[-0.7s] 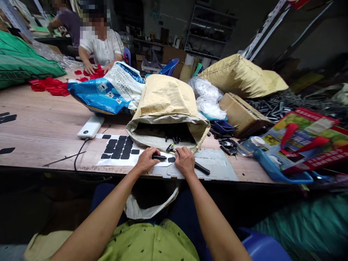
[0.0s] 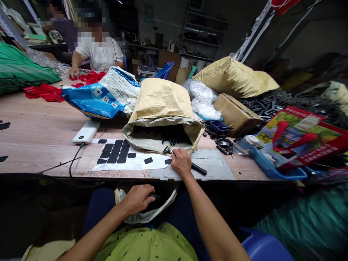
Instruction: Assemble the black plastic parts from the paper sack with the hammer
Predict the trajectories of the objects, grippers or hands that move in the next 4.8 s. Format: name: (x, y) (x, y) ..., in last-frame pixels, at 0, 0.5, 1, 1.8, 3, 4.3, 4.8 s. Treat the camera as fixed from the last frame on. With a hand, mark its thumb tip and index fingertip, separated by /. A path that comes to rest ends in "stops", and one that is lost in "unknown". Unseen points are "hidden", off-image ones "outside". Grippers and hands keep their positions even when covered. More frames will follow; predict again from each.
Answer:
small hammer with black handle: (185, 161) (185, 161) (186, 162) (185, 162) (180, 170) (184, 159) (183, 160)
black plastic tube part: hidden hidden hidden (161, 143) (158, 158) (158, 160) (157, 165)
left hand: (153, 198)/(153, 197) (163, 190)/(164, 191) (164, 138)/(161, 139) (160, 147)/(160, 145) (159, 162)/(160, 159) (156, 163)/(158, 159) (159, 168)/(161, 164)
right hand: (173, 155)/(173, 152) (174, 155)/(173, 153) (174, 155)/(173, 153) (174, 155)/(173, 153) (169, 161)/(163, 155) (172, 154)/(171, 152) (172, 154)/(171, 152)

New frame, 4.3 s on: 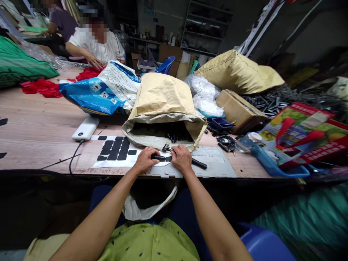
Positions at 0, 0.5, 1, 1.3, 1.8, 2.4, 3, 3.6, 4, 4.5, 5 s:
small hammer with black handle: (185, 157) (185, 157) (185, 157) (185, 157) (185, 157) (185, 157) (186, 165) (183, 164) (186, 157) stops
left hand: (157, 160)/(159, 156) (160, 166)/(162, 162) (145, 192)/(145, 190) (167, 179)/(164, 182) (169, 134)/(165, 136) (161, 161)/(161, 157) (161, 160)/(161, 156) (161, 160)/(160, 156) (158, 160)/(159, 156) (160, 161)/(160, 157) (159, 153)/(159, 157)

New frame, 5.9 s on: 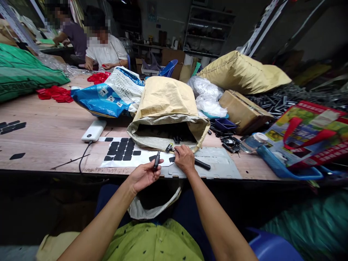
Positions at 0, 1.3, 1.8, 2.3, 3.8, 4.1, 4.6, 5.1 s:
small hammer with black handle: (189, 158) (189, 158) (188, 158) (189, 158) (188, 158) (194, 159) (190, 167) (190, 162)
black plastic tube part: (157, 161) (154, 180) (156, 196) hidden hidden hidden hidden hidden
left hand: (155, 161)/(162, 161) (153, 182)/(157, 180) (159, 204)/(155, 203) (160, 191)/(157, 190) (165, 162)/(165, 157) stops

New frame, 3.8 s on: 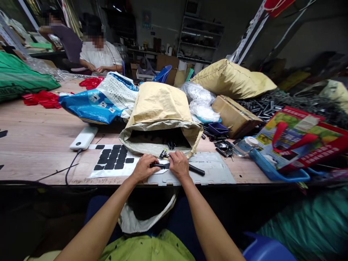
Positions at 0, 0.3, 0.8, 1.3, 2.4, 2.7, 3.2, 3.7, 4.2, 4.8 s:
small hammer with black handle: (183, 164) (188, 165) (184, 174) (184, 168) stops
black plastic tube part: (158, 165) (158, 164) (158, 164) (157, 165) (158, 162) (158, 162) (159, 197) hidden hidden hidden
left hand: (160, 168)/(159, 164) (159, 168)/(159, 164) (158, 168)/(159, 163) (157, 168)/(158, 164) (158, 160)/(156, 166) (158, 160)/(156, 166) (158, 194)/(156, 198) unknown

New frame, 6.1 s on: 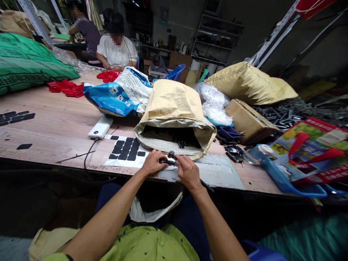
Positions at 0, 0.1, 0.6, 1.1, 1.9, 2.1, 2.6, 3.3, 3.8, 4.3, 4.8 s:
small hammer with black handle: (191, 173) (194, 168) (192, 164) (192, 165) (192, 164) (192, 165) (193, 164) (192, 164) (192, 164) (194, 171) (192, 172)
black plastic tube part: (166, 161) (166, 162) (166, 160) (167, 159) (163, 194) hidden hidden hidden hidden hidden hidden
left hand: (167, 165)/(167, 161) (166, 165)/(166, 161) (167, 160)/(167, 161) (166, 157)/(164, 163) (163, 194)/(161, 197) unknown

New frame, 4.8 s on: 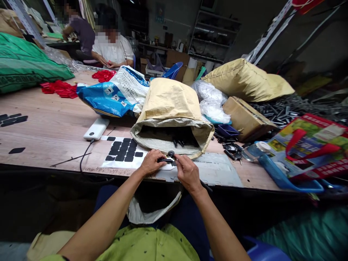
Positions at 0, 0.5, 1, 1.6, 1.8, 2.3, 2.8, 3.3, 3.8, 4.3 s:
small hammer with black handle: (190, 172) (194, 166) stops
black plastic tube part: (165, 160) (165, 160) (166, 158) (166, 158) (166, 158) (165, 193) hidden hidden hidden hidden
black plastic tube part: hidden hidden hidden hidden hidden hidden hidden hidden (168, 155) (165, 162)
left hand: (166, 162)/(166, 159) (165, 163)/(165, 160) (165, 157)/(165, 159) (164, 155)/(162, 162) (165, 155)/(162, 162) (165, 192)/(164, 192) unknown

